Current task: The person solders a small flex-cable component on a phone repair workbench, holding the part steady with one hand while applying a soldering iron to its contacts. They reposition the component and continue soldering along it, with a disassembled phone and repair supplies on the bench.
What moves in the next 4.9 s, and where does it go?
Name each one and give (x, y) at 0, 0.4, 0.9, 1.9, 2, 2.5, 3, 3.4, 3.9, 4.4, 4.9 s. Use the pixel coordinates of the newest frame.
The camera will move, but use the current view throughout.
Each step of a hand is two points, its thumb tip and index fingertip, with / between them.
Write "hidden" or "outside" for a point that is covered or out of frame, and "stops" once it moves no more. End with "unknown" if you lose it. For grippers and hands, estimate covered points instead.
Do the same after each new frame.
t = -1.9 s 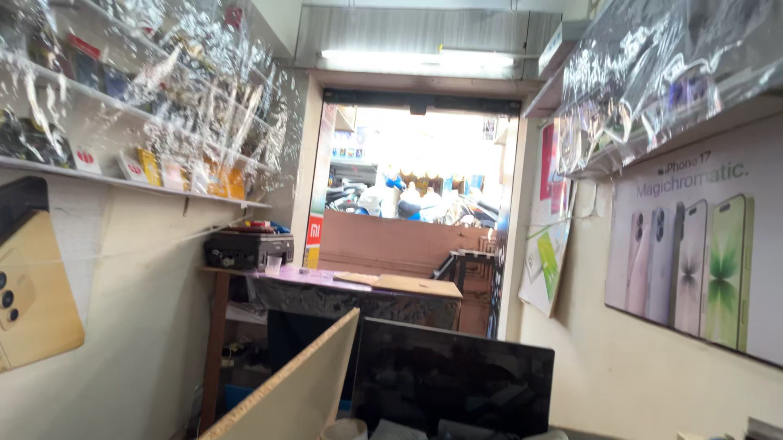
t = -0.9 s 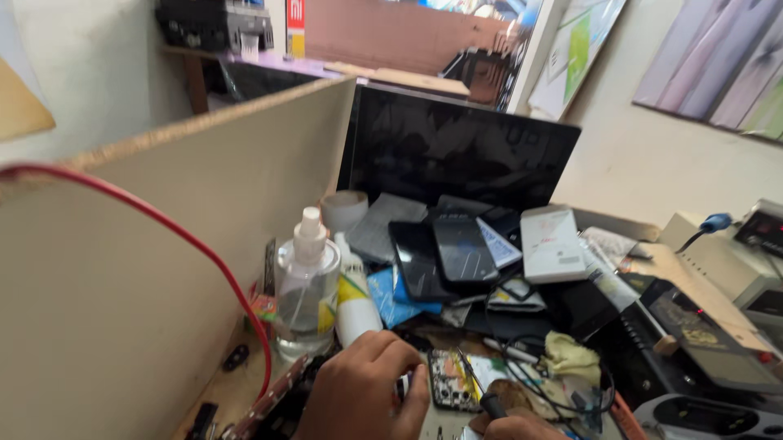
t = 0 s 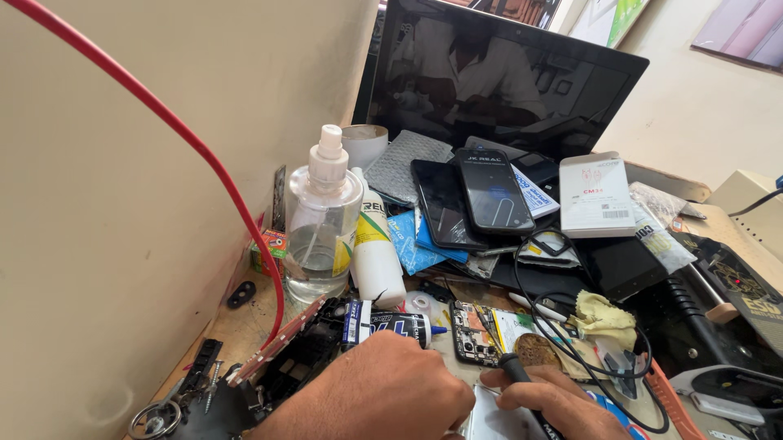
black soldering iron: (516, 372) (513, 375) (514, 370) (541, 367) (541, 367) (542, 362) (514, 369) (511, 369) (507, 370) (519, 369) (518, 381)
flat white phone battery: (497, 416) (490, 419) (488, 417) (521, 420) (522, 420) (522, 418) (484, 415) (481, 416) (479, 415) (488, 414) (485, 426)
left hand: (436, 424)/(422, 417) (414, 426)/(402, 419) (405, 421)/(390, 415) (487, 401)/(481, 392) (486, 399)/(480, 391) (472, 374)/(468, 355) (446, 329)/(430, 326) (450, 355)/(432, 348) (409, 412)/(397, 405) (422, 404)/(395, 394) (440, 431)/(417, 424)
right hand: (508, 431)/(503, 399) outside/(500, 405) (505, 433)/(513, 403) (600, 390)/(566, 375) (600, 395)/(565, 375) (590, 387)/(562, 377) (499, 421)/(516, 406) (494, 425)/(510, 406) (490, 424)/(503, 408) (503, 433)/(511, 411) outside/(510, 422)

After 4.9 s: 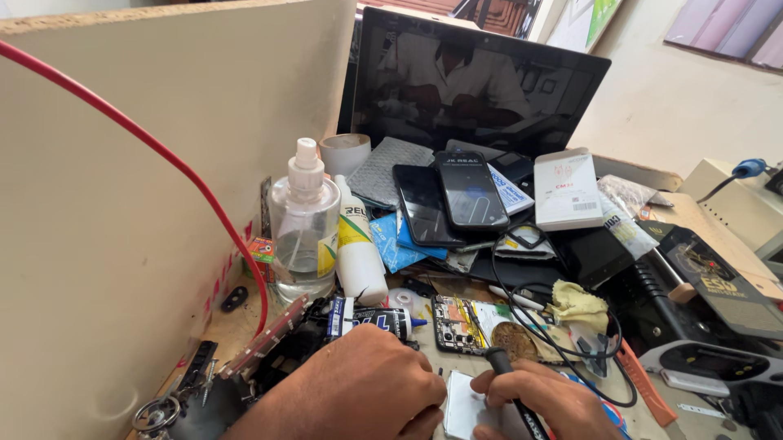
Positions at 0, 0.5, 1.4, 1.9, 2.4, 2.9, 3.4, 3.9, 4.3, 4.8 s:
black soldering iron: (502, 365) (576, 369) (537, 383) (525, 396) (522, 398) (519, 406) (516, 414) (510, 425) (495, 435) (490, 435)
left hand: (430, 414)/(410, 409) (444, 438)/(433, 429) outside/(397, 433) outside/(390, 438) outside/(389, 429) outside/(384, 427) outside/(381, 426) outside/(381, 424) outside/(378, 428) outside/(378, 434)
right hand: (480, 424)/(496, 403) (550, 361)/(552, 322) (538, 386)/(525, 364) (524, 398)/(528, 383) (523, 404)/(527, 390) (518, 413)/(520, 396) (517, 427)/(519, 412) (509, 436)/(516, 428) outside outside

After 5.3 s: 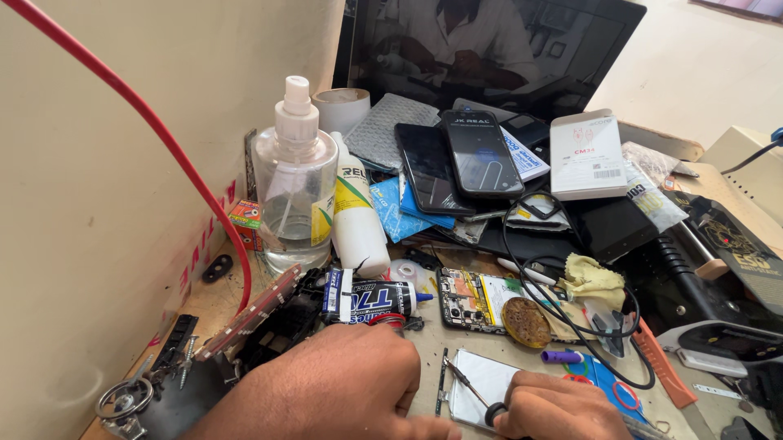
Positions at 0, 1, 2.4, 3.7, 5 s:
black soldering iron: (498, 417) (525, 401) (523, 396) (524, 390) (512, 351)
left hand: (426, 436)/(373, 419) (436, 406)/(372, 394) (437, 410)/(374, 398) (438, 407)/(381, 395) (438, 412)/(382, 389)
right hand: (494, 432)/(529, 430) (531, 412)/(540, 395) (531, 403)/(543, 395) (534, 394)/(542, 383) (494, 338)/(499, 337)

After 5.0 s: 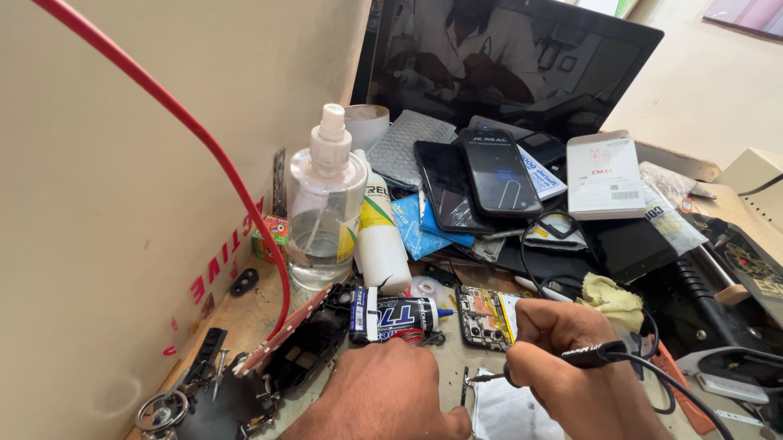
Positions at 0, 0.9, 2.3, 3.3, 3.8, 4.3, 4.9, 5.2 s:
black soldering iron: (526, 372) (530, 373) (532, 366) hidden hidden (543, 350) (538, 364) (538, 365)
thin black flex circuit strip: (464, 398) (459, 412) (459, 414) hidden hidden hidden (456, 419) (456, 419)
left hand: (456, 429)/(401, 404) (453, 425)/(399, 416) (456, 427)/(398, 423) unknown
right hand: (508, 358)/(513, 357) (510, 359)/(527, 371) (509, 355)/(533, 370) unknown

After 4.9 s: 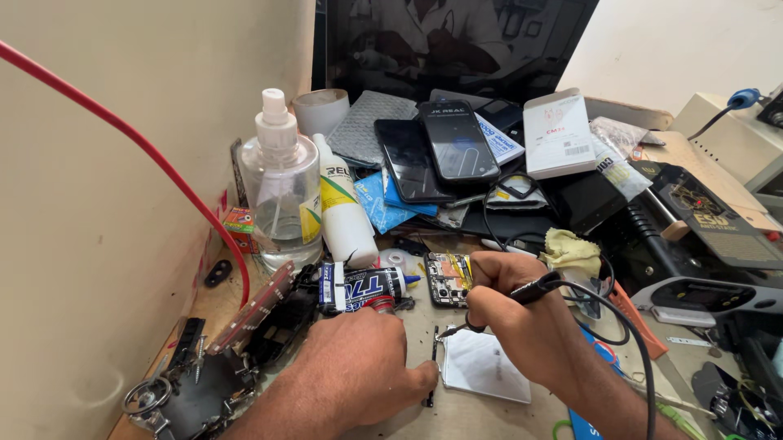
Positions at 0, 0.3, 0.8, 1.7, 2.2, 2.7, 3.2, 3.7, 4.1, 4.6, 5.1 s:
black soldering iron: (495, 310) (496, 310) (495, 310) (497, 323) (503, 330) (519, 345) (515, 356) stops
right hand: (473, 301)/(482, 315) (473, 300)/(488, 315) (474, 301)/(482, 315) (495, 384)/(489, 333) (488, 390)/(489, 335) (521, 359)/(516, 327) (527, 362)/(521, 344) (524, 360)/(519, 342) (523, 362)/(519, 339) (518, 366)/(518, 341) (525, 374)/(520, 345)

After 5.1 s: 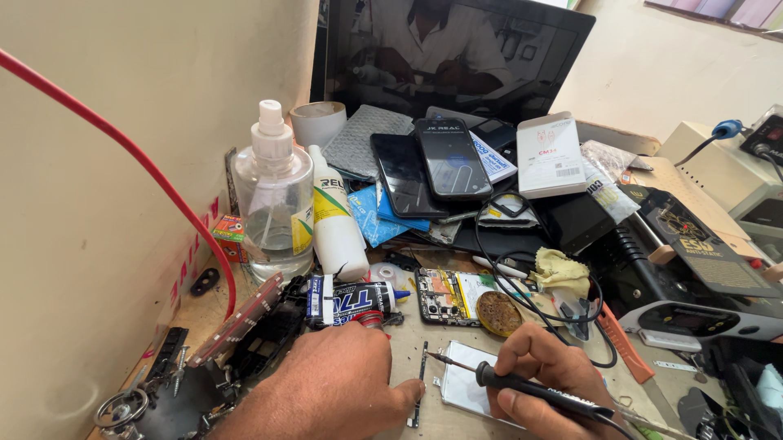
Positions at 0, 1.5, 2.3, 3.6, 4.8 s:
right hand: (515, 395)/(510, 364) (520, 403)/(509, 385) (497, 401)/(501, 387) (513, 399)/(507, 368) (514, 406)/(511, 379)

